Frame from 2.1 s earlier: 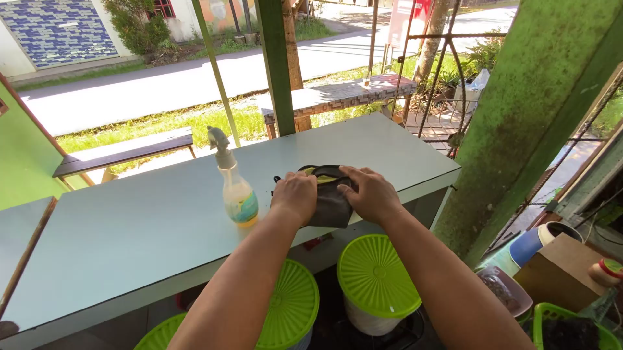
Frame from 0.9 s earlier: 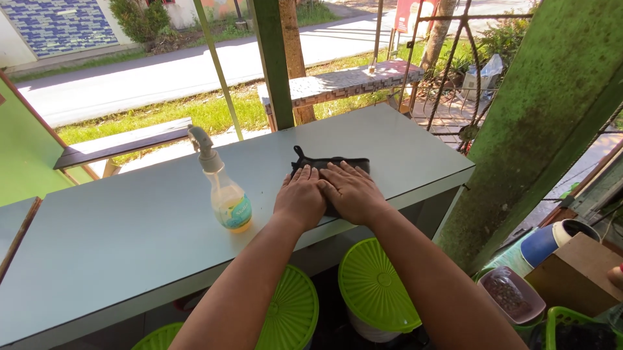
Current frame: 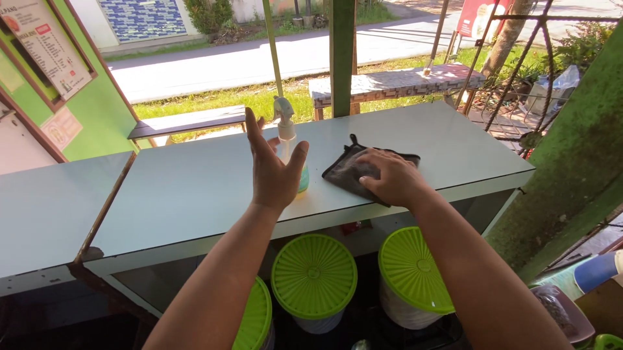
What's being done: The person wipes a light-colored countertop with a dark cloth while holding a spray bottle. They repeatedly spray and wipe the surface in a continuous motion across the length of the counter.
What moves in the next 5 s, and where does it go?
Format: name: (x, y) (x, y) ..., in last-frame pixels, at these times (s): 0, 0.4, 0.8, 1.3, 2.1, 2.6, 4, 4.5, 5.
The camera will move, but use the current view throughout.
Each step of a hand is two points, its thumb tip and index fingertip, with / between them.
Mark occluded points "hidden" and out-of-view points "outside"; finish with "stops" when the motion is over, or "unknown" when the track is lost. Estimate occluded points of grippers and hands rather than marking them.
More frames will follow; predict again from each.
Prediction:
clear spray bottle: (290, 154) (294, 154) (305, 149) (348, 147) (344, 132) (335, 131) (311, 123) (303, 122) (304, 121)
dark cleaning cloth: (368, 174) (436, 167) (468, 162) (487, 158) (484, 158) (483, 157) (468, 141) (444, 152) (406, 151)
left hand: (304, 145)/(250, 111) (303, 141)/(282, 109) (322, 126)/(315, 112) (377, 128)/(376, 124) (367, 108)/(358, 99) (358, 107)/(348, 98) (325, 113)/(316, 107) (315, 109)/(306, 110) (318, 109)/(310, 110)
right hand: (363, 179)/(361, 159) (405, 163)/(430, 159) (452, 155)/(462, 145) (471, 152)/(480, 144) (467, 150)/(476, 141) (468, 149)/(475, 141) (433, 142)/(444, 129) (412, 156)/(420, 140) (372, 161)/(381, 142)

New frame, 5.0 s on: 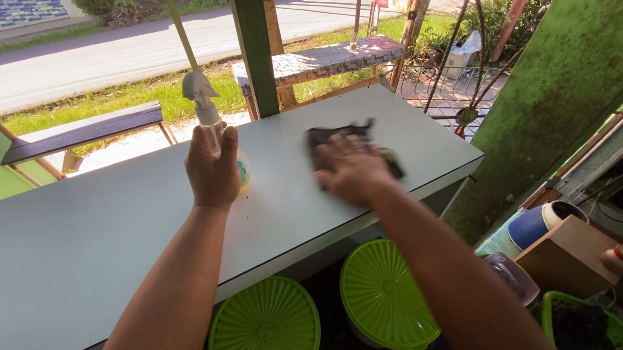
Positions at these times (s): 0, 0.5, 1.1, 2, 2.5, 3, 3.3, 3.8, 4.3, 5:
clear spray bottle: (219, 141) (221, 141) (201, 138) (204, 133) (204, 120) (181, 129) (185, 128) (193, 131) (206, 135) (217, 131)
dark cleaning cloth: (350, 156) (415, 132) (293, 170) (339, 158) (411, 109) (379, 120) (392, 103) (383, 112) (365, 106) (384, 116)
left hand: (232, 128)/(224, 125) (233, 127)/(227, 125) (199, 125)/(202, 121) (206, 117)/(203, 121) (206, 108)/(207, 111) (179, 116)/(183, 116) (186, 116)/(190, 115) (194, 122)/(197, 116) (208, 122)/(213, 129) (218, 123)/(224, 128)
right hand: (314, 173)/(322, 147) (379, 142)/(389, 121) (270, 202)/(269, 170) (313, 180)/(314, 150) (376, 110)/(390, 99) (343, 125)/(357, 109) (360, 102)/(382, 94) (348, 122)/(361, 105) (337, 111)/(344, 95) (355, 117)/(364, 104)

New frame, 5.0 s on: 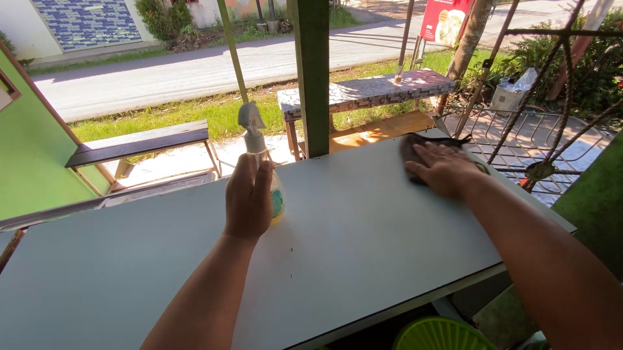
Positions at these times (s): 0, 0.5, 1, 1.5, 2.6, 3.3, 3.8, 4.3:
clear spray bottle: (263, 170) (254, 173) (254, 172) (245, 171) (260, 167) (260, 170) (274, 168) (276, 166)
dark cleaning cloth: (438, 159) (334, 173) (448, 150) (355, 193) (380, 166) (459, 149) (359, 195) (470, 176)
left hand: (265, 163)/(270, 167) (255, 163)/(262, 167) (253, 159)/(260, 155) (245, 161)/(253, 157) (265, 158)/(267, 164) (261, 157)/(268, 164) (278, 155)/(278, 160) (286, 154)/(280, 158)
right hand: (405, 158)/(415, 144) (300, 186)/(305, 162) (412, 151)/(426, 136) (328, 216)/(326, 182) (336, 171)/(354, 150) (431, 149)/(445, 135) (331, 211)/(332, 183) (432, 175)/(442, 157)

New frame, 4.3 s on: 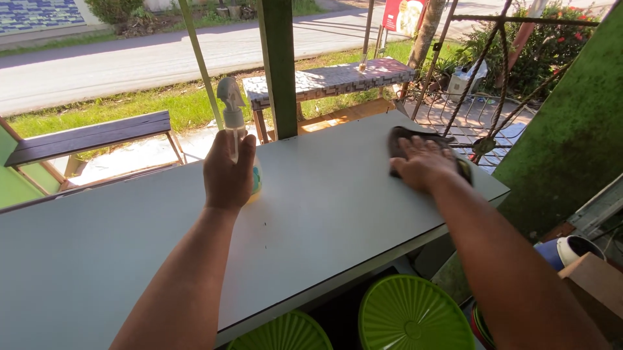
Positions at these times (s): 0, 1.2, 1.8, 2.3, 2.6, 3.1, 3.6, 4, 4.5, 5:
clear spray bottle: (241, 149) (220, 169) (209, 211) (197, 212) (201, 211) (205, 207) (194, 214) (202, 213) (192, 206) (184, 170)
dark cleaning cloth: (425, 156) (394, 198) (371, 231) (352, 208) (386, 200) (369, 207) (456, 178) (358, 216) (432, 183) (392, 124)
left hand: (251, 136)/(246, 141) (231, 156)/(218, 149) (219, 194)/(203, 176) (209, 199)/(185, 180) (212, 201)/(191, 180) (215, 202)/(196, 181) (209, 206)/(188, 189) (215, 203)/(194, 184) (204, 190)/(194, 180) (197, 165)/(185, 148)
right hand: (392, 156)/(402, 139) (370, 215)/(369, 182) (343, 251)/(339, 212) (320, 229)/(319, 193) (358, 213)/(355, 184) (338, 220)/(340, 190) (426, 182)/(436, 160) (326, 238)/(323, 201) (398, 188)/(404, 165) (375, 129)/(386, 112)

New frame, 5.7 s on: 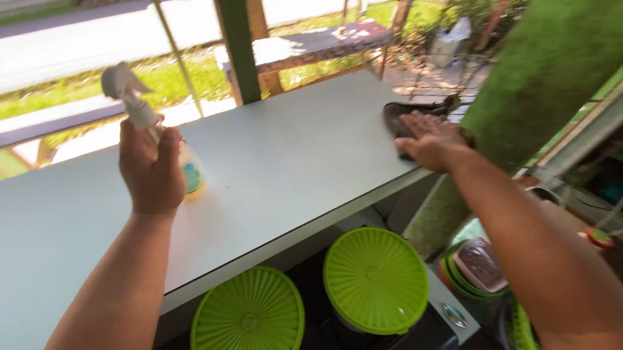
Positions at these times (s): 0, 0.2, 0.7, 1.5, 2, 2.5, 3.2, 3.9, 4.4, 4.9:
clear spray bottle: (165, 146) (174, 147) (193, 136) (194, 133) (178, 148) (197, 136) (199, 130) (199, 151) (200, 139) (205, 129)
dark cleaning cloth: (422, 128) (422, 143) (390, 115) (378, 101) (395, 156) (371, 116) (357, 90) (379, 174) (354, 140) (323, 95)
left hand: (171, 132)/(161, 119) (179, 132)/(168, 121) (200, 126)/(195, 115) (199, 121)/(197, 110) (180, 131)/(178, 122) (206, 120)/(204, 119) (208, 118)/(209, 116) (204, 138)/(197, 131) (214, 126)/(209, 125) (218, 118)/(216, 116)
right hand: (399, 140)/(405, 115) (401, 156)/(405, 131) (364, 124)/(370, 101) (351, 113)/(359, 91) (369, 173)/(373, 141) (341, 127)/(349, 104) (326, 99)/(336, 82) (349, 192)/(354, 159) (322, 155)/(327, 127) (292, 103)/(301, 85)

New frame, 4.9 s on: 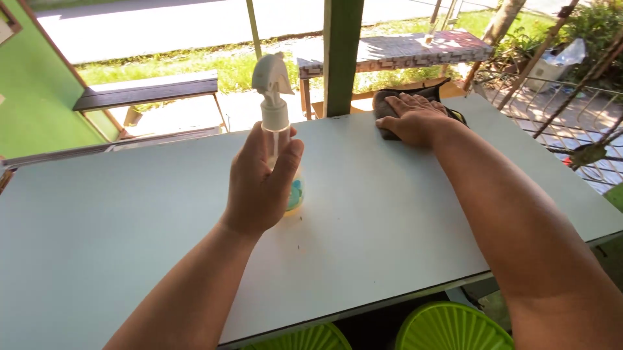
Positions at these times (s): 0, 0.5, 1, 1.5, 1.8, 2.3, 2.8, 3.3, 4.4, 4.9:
clear spray bottle: (282, 151) (271, 171) (267, 180) (284, 160) (283, 152) (278, 173) (264, 184) (258, 179) (255, 178) (250, 177)
dark cleaning cloth: (414, 113) (427, 173) (438, 240) (386, 140) (378, 125) (401, 214) (405, 242) (353, 144) (493, 173) (402, 216)
left hand: (301, 142)/(297, 135) (285, 156)/(283, 154) (281, 167)/(277, 168) (302, 159)/(296, 159) (302, 149)/(296, 148) (291, 163)/(287, 161) (273, 170)/(272, 170) (274, 174)/(272, 169) (270, 172)/(265, 161) (266, 166)/(257, 152)
right hand: (374, 118)/(387, 97) (383, 190)/(393, 152) (395, 259)/(402, 209) (342, 148)/(357, 121) (337, 128)/(355, 105) (355, 235)/(370, 188) (362, 265)/(371, 215) (313, 150)/(324, 125) (444, 175)/(461, 148) (364, 237)/(364, 190)

